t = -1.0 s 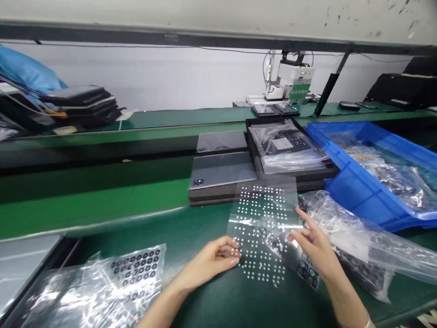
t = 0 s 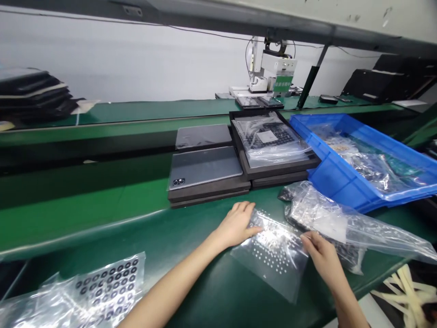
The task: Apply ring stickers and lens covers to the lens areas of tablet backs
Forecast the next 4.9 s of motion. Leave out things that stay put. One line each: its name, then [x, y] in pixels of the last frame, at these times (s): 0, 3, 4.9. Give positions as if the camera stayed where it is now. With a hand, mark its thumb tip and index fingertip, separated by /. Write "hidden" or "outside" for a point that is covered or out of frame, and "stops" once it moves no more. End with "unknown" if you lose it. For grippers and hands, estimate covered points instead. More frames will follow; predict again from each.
clear sheet of white dot stickers: [272, 252] outside hidden
small sheet of black lens covers: [273, 239] [410, 217] hidden
large zip bag of lens covers: [335, 225] [341, 246] [288, 237]
left hand: [262, 223]/[257, 204] [380, 206]/[363, 214] [332, 192]/[321, 206]
right hand: [302, 235]/[302, 243] outside/[392, 278] [301, 229]/[302, 216]

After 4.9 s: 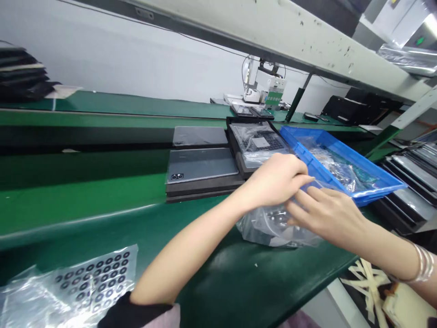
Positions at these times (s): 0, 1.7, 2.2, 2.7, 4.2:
clear sheet of white dot stickers: hidden hidden [198, 221] [196, 203] [194, 205]
large zip bag of lens covers: [280, 221] [216, 237] [199, 232] [202, 209] [198, 215]
left hand: [314, 179]/[307, 191] [180, 197]/[184, 201] [135, 189]/[142, 196] [135, 181]/[130, 183] [120, 190]/[122, 185]

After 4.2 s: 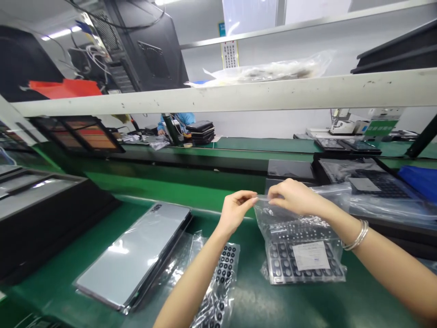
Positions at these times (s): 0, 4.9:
black ring sticker sheet with clear film: [212, 278] [221, 298]
left hand: [259, 200]/[257, 196] [199, 293]/[181, 286]

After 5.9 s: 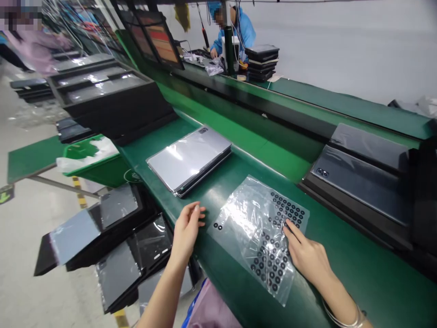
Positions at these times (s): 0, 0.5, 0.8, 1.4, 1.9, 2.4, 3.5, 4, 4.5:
black ring sticker sheet with clear film: [259, 235] [267, 237] [266, 236] [259, 243] [292, 248] [296, 251] outside outside outside
left hand: [204, 207]/[205, 205] [225, 213]/[221, 207] [222, 223]/[221, 210] [230, 215]/[232, 209] [254, 237]/[257, 246] [270, 222]/[263, 209] outside outside outside
right hand: [293, 241]/[283, 230] [290, 241]/[281, 230] [274, 251]/[266, 239] [283, 222]/[284, 204] [317, 231]/[306, 226] [344, 268]/[328, 266] outside outside outside

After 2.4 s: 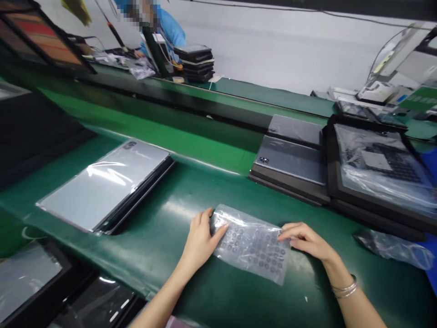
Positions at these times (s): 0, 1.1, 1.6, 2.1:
black ring sticker sheet with clear film: [251, 243] [358, 261] [394, 281] [369, 280]
labelled zip bag of ring sticker sheets: [379, 167] [436, 163] [435, 175] [426, 186]
left hand: [225, 225]/[217, 214] [387, 196]/[385, 190] [414, 160]/[402, 163] [399, 201]/[373, 206]
right hand: [287, 242]/[279, 244] [379, 252]/[356, 248] [422, 269]/[395, 246] [430, 263]/[411, 240]

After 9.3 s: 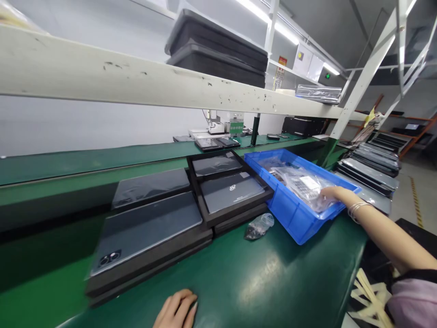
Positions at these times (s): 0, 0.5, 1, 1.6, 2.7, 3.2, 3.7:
small clear bag of dark parts: [259, 226] [259, 226] [259, 226] [240, 264] [161, 309] [157, 314] [157, 312]
right hand: [313, 193]/[313, 191] [305, 183]/[309, 188] [281, 216]/[278, 205] [234, 253]/[237, 249] [192, 271]/[189, 257] [187, 268]/[186, 255] [187, 266]/[183, 256]

